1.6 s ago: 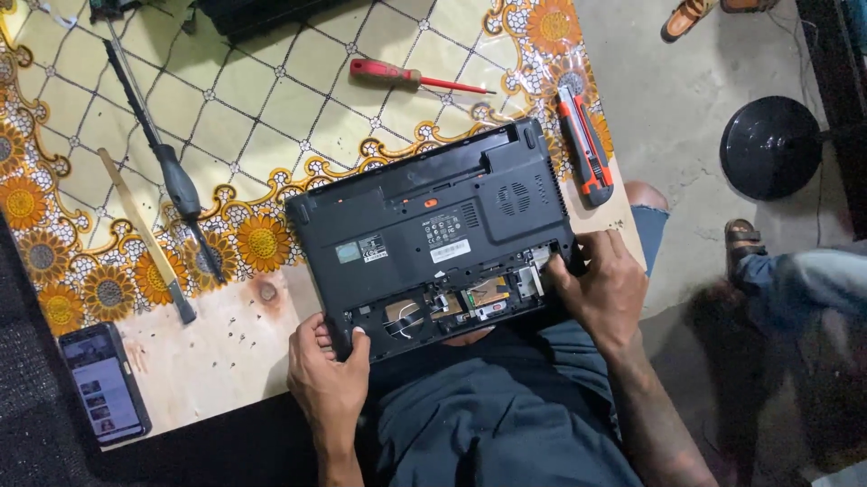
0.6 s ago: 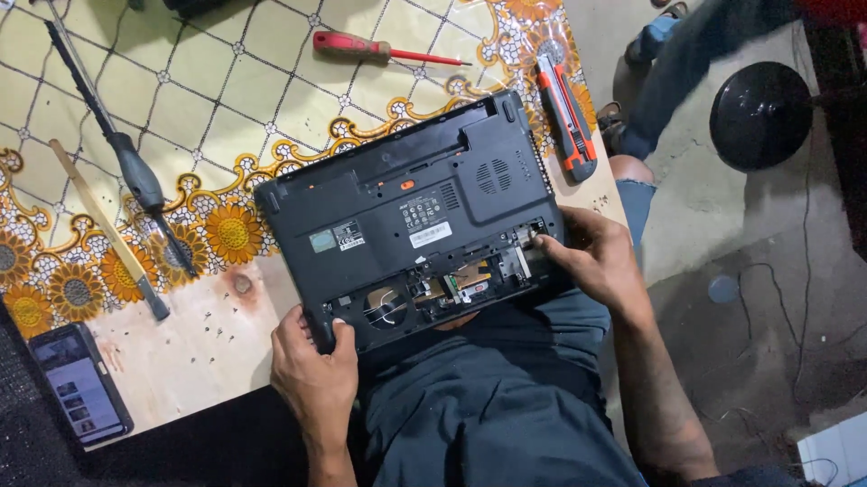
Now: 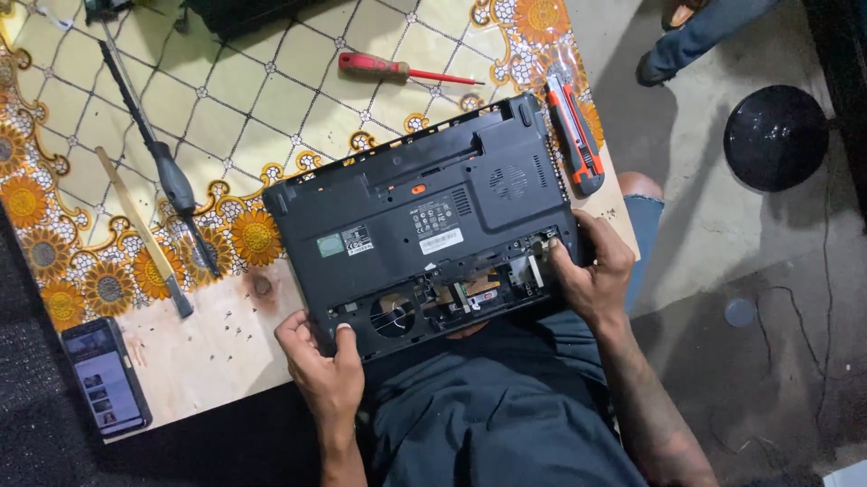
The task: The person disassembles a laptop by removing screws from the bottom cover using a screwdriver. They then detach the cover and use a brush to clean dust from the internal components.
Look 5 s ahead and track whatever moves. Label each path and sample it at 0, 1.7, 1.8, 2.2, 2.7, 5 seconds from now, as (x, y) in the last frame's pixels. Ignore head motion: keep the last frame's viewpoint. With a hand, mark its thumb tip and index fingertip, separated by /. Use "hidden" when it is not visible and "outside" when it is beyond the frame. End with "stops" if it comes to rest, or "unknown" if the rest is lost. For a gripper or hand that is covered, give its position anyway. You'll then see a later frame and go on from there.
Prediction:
black laptop bottom cover: (425, 230) (76, 231) (80, 221) (18, 304) (11, 292) (105, 255)
orange and grey utility knife: (574, 135) (574, 135) (574, 135) (577, 131) (546, 71) (455, 5)
wooden-handled brush: (144, 233) (144, 233) (144, 233) hidden hidden (422, 357)
left hand: (341, 328)/(311, 316) (152, 389)/(162, 338) (189, 377)/(158, 375) (109, 423)/(133, 368) (97, 431)/(117, 383) (193, 384)/(185, 401)
right hand: (557, 240)/(570, 214) (557, 191)/(559, 172) (554, 173)/(553, 159) (580, 157)/(595, 128) (551, 116)/(561, 85) (431, 388)/(419, 351)

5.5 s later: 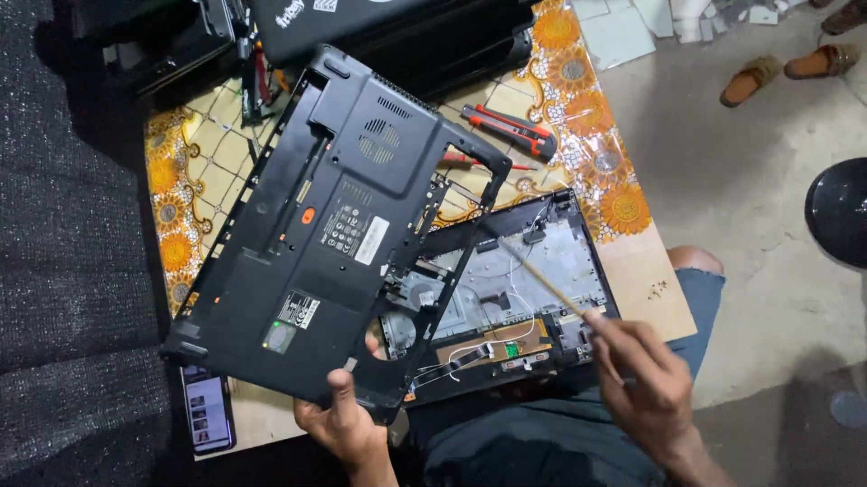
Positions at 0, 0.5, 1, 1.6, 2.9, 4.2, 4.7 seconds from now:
black laptop bottom cover: (339, 237) (389, 236) (412, 227) (407, 233) (426, 247) (484, 270) (541, 301)
wooden-handled brush: (553, 291) (568, 319) (504, 397) (514, 421) (509, 424) (803, 225) (768, 179)
left hand: (341, 373)/(323, 355) (344, 371)/(372, 368) (361, 361)/(381, 339) (362, 369)/(387, 374) (368, 387)/(397, 391) (378, 381)/(388, 360) (408, 376)/(408, 408)
right hand: (594, 344)/(595, 310) (615, 367)/(604, 338) (569, 432)/(541, 402) (573, 457)/(541, 422) (551, 459)/(527, 415) (744, 248)/(742, 218) (722, 268)/(708, 250)

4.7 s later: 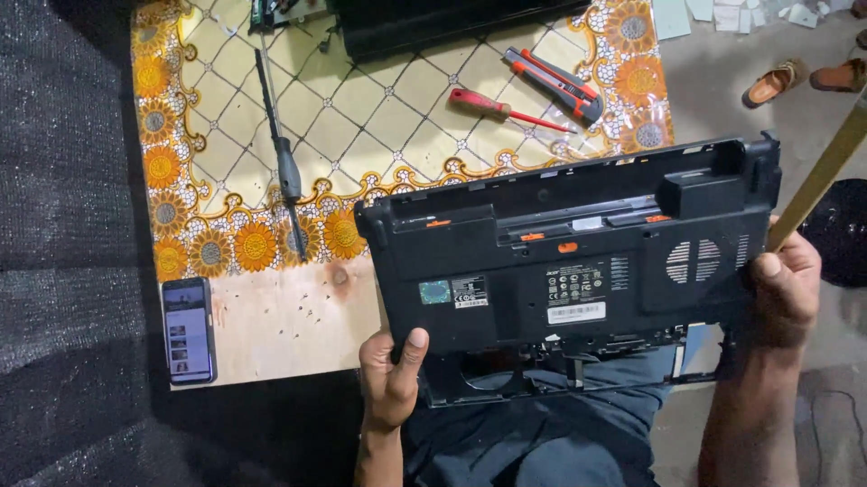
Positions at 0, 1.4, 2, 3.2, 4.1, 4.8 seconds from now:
black laptop bottom cover: (569, 271) (440, 184) (414, 248) (454, 234) (351, 223) (388, 210)
wooden-handled brush: (820, 176) (496, 334) (428, 447) (696, 319) (543, 428) (581, 422)
left hand: (421, 330)/(415, 362) (287, 131)/(409, 120) (338, 306)/(355, 276) (397, 300)/(407, 276) (349, 301)/(333, 265) (371, 298)/(361, 255)
right hand: (762, 260)/(747, 240) (539, 326)/(536, 301) (457, 403)/(464, 402) (815, 377)/(832, 383) (605, 468)/(588, 443) (618, 450)/(608, 445)

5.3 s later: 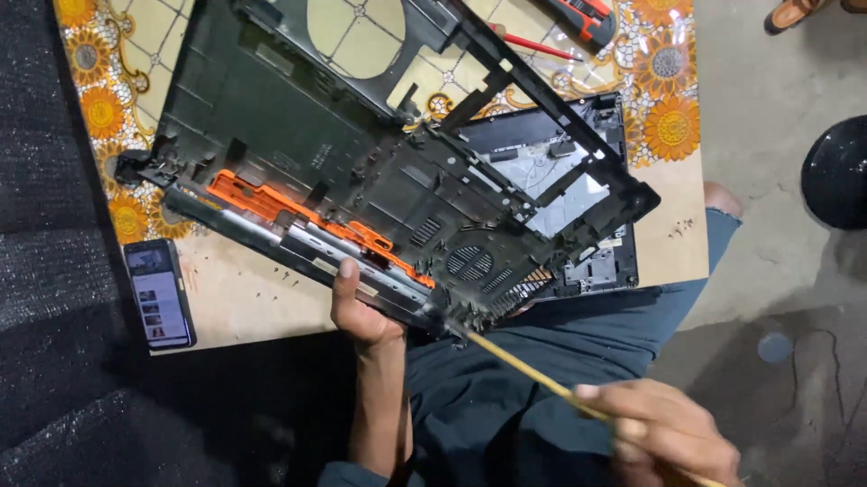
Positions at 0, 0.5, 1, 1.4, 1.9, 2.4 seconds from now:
black laptop bottom cover: (379, 169) (358, 163) (357, 170) (394, 178) (439, 194) (485, 248)
wooden-handled brush: (576, 399) (545, 389) (691, 355) (725, 348) (727, 331) (804, 288)
left hand: (350, 266)/(345, 217) (348, 266)/(308, 217) (344, 271)/(310, 228) (368, 270)/(335, 226) (402, 290)/(372, 242) (437, 321)/(438, 318)
right hand: (629, 442)/(625, 420) (614, 440)/(582, 404) (716, 392)/(719, 408) (764, 400)/(810, 406) (785, 382)/(806, 406) (825, 348)/outside

